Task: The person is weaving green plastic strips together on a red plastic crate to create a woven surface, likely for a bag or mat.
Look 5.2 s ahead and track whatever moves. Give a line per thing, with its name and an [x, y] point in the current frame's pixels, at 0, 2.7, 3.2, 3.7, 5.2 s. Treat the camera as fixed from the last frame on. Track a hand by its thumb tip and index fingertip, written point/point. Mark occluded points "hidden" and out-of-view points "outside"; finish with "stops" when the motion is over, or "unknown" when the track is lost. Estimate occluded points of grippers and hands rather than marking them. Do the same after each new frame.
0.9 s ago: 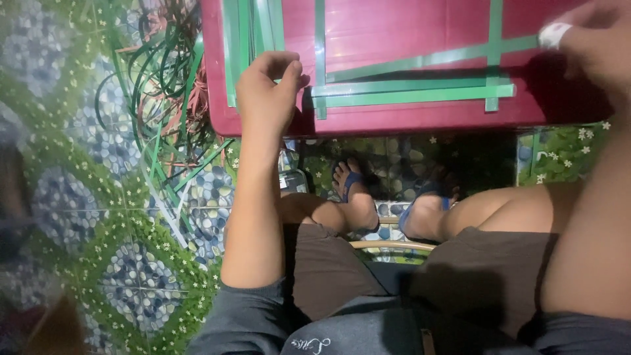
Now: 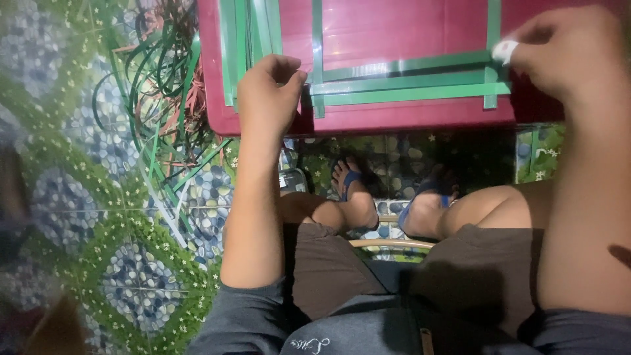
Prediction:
red plastic crate: [416, 24] [415, 21] [419, 43] [417, 51] [417, 51]
glossy grey-green plastic strip: [406, 65] [412, 100] stops
left hand: [301, 73]/[299, 69] [207, 45]/[196, 54] [222, 50]/[196, 60] [302, 55]/[296, 36] [237, 63]/[194, 56]

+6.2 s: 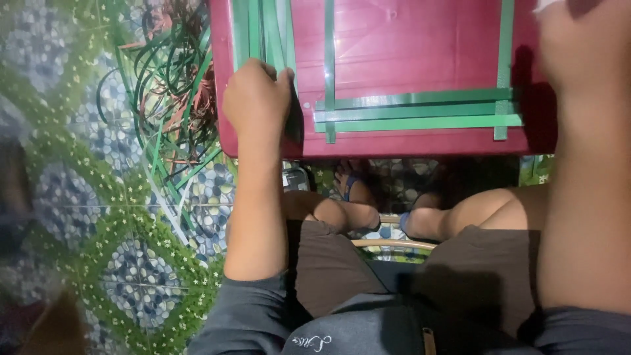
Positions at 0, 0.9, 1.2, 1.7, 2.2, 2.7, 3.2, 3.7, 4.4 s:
green plastic strip: hidden [274, 18] [277, 16] [281, 16] [363, 20] [445, 24] [267, 30] hidden hidden
left hand: [286, 71]/[273, 83] [284, 40]/[283, 46] [280, 39]/[285, 47] [288, 40]/[291, 47] [351, 71]/[358, 57] [347, 76]/[356, 73] [259, 72]/[260, 81] [301, 66]/[291, 62] [330, 89]/[335, 75]
right hand: outside [503, 19]/[496, 18] [458, 73]/[471, 55] [445, 90]/[454, 73] [453, 49]/[457, 23] [462, 47]/[463, 40] [466, 53]/[463, 40] [446, 109]/[453, 88] [479, 99]/[489, 80]

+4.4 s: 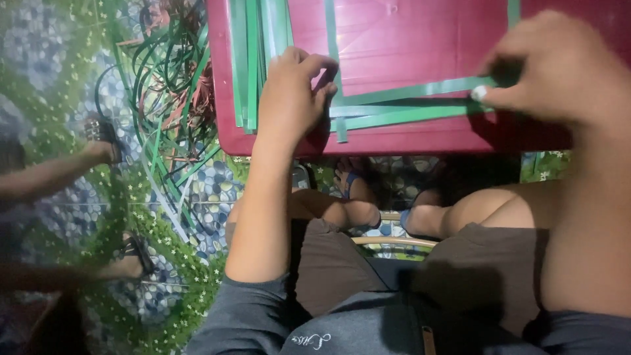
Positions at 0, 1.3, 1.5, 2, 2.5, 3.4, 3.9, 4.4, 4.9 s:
glossy grey-green plastic strip: [422, 90] [400, 90] [400, 92] [417, 88] stops
light green plastic strip: [419, 114] [417, 96] [417, 97] [418, 104] stops
medium green plastic strip: [514, 15] [498, 20] [497, 22] [501, 31] stops
glossy grey-green plastic strip: [333, 51] [320, 39] [320, 41] stops
left hand: [330, 86]/[335, 72] [326, 81]/[319, 73] [329, 98]/[318, 86] [336, 99]/[326, 95] [310, 103]/[311, 98] [310, 104]/[307, 101] [306, 106]/[308, 97] [302, 106]/[308, 98] [298, 107]/[306, 99]
right hand: [482, 96]/[491, 76] [515, 57]/[534, 55] [513, 68]/[534, 63] [512, 80]/[523, 79] [513, 98]/[518, 63] [522, 102]/[522, 75] [513, 103]/[524, 76] [532, 93]/[529, 79] [529, 92]/[526, 79]

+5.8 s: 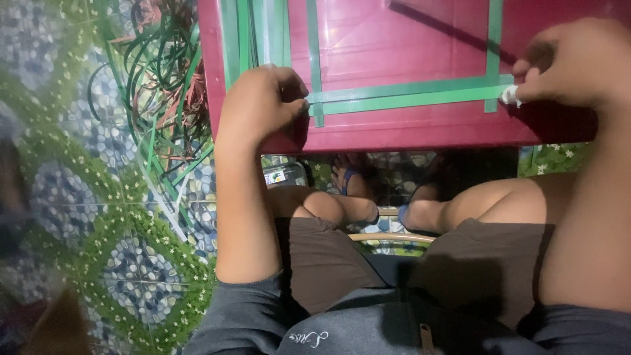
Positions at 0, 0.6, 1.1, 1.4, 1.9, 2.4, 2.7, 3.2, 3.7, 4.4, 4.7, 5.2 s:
dark green plastic strip: hidden hidden hidden outside outside [391, 32] [389, 42] [393, 39] [398, 17] [395, 16] [394, 22] [390, 52]
left hand: [298, 104]/[301, 98] [307, 98]/[305, 86] [417, 353]/[456, 330] outside [453, 282]/[479, 238] [295, 26]/[293, 1] [308, 36]/[313, 19] [311, 38]/[311, 42] [409, 151]/[398, 129] [368, 286]/[398, 270] outside/[350, 353] [311, 46]/[289, 13]
right hand: [514, 93]/[524, 79] [513, 80]/[534, 63] [530, 22]/[538, 19] [533, 20]/[540, 16] [514, 14]/[521, 14] [459, 53]/[466, 50] [457, 59]/[455, 51] [465, 46]/[472, 48] [466, 44]/[471, 43] [464, 40]/[475, 46] [462, 45]/[473, 49] [461, 63]/[467, 60]

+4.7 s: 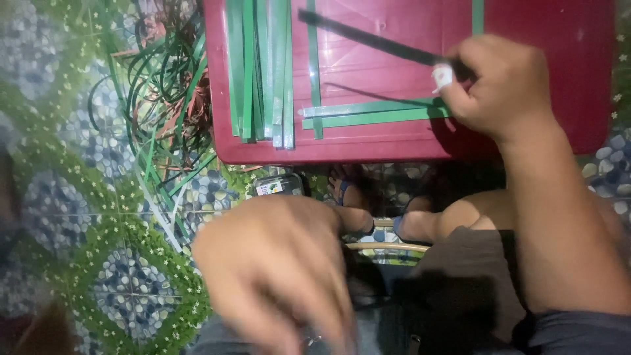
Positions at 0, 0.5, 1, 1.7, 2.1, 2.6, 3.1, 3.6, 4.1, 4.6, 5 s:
dark green plastic strip: [385, 44] [381, 72] [394, 63] [393, 90] [402, 84] [394, 94] [392, 96] [391, 95] [390, 97] [388, 95] [383, 93]
left hand: [295, 353]/[343, 348] [308, 66]/[288, 35] [313, 72]/[306, 64] [358, 98]/[355, 89] [345, 90]/[338, 86] [362, 95]/[367, 93] [378, 103]/[376, 101] [373, 102]/[373, 100] [374, 102]/[380, 93] [379, 101]/[371, 106] [370, 97]/[360, 101]
right hand: [447, 66]/[457, 70] [446, 83]/[451, 80] [459, 55]/[468, 59] [407, 77]/[413, 90] [419, 72]/[426, 83] [405, 85]/[414, 92] [401, 90]/[430, 109] [398, 88]/[416, 95] [393, 88]/[408, 93] [403, 84]/[416, 95] [401, 82]/[412, 91]

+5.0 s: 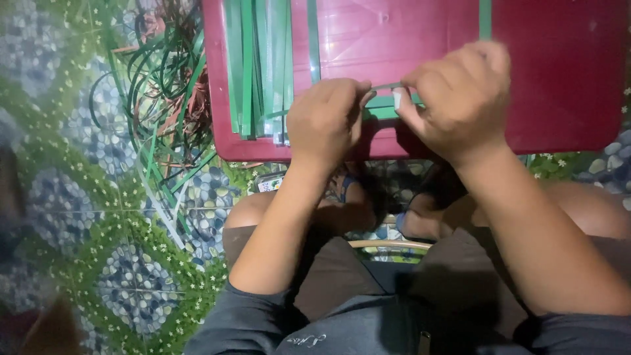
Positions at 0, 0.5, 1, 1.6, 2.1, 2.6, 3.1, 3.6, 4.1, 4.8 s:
dark green plastic strip: [385, 86] [383, 84] [383, 90] [378, 82] [359, 72] [390, 46] [404, 59] [401, 81] [397, 88] [397, 91]
left hand: [372, 90]/[362, 94] [368, 88]/[361, 89] [373, 95]/[369, 98] [370, 88]/[365, 85] [326, 68]/[326, 70] [282, 61]/[277, 53] [318, 64]/[333, 79] [371, 88]/[363, 97] [379, 91]/[381, 87] [375, 100]/[387, 92]
right hand: [404, 74]/[415, 83] [412, 71]/[421, 76] [398, 79]/[408, 85] [415, 71]/[417, 68] [449, 51]/[444, 55] [508, 18]/[504, 17] [461, 49]/[470, 39] [418, 69]/[420, 76] [403, 77]/[416, 84] [402, 80]/[416, 91]

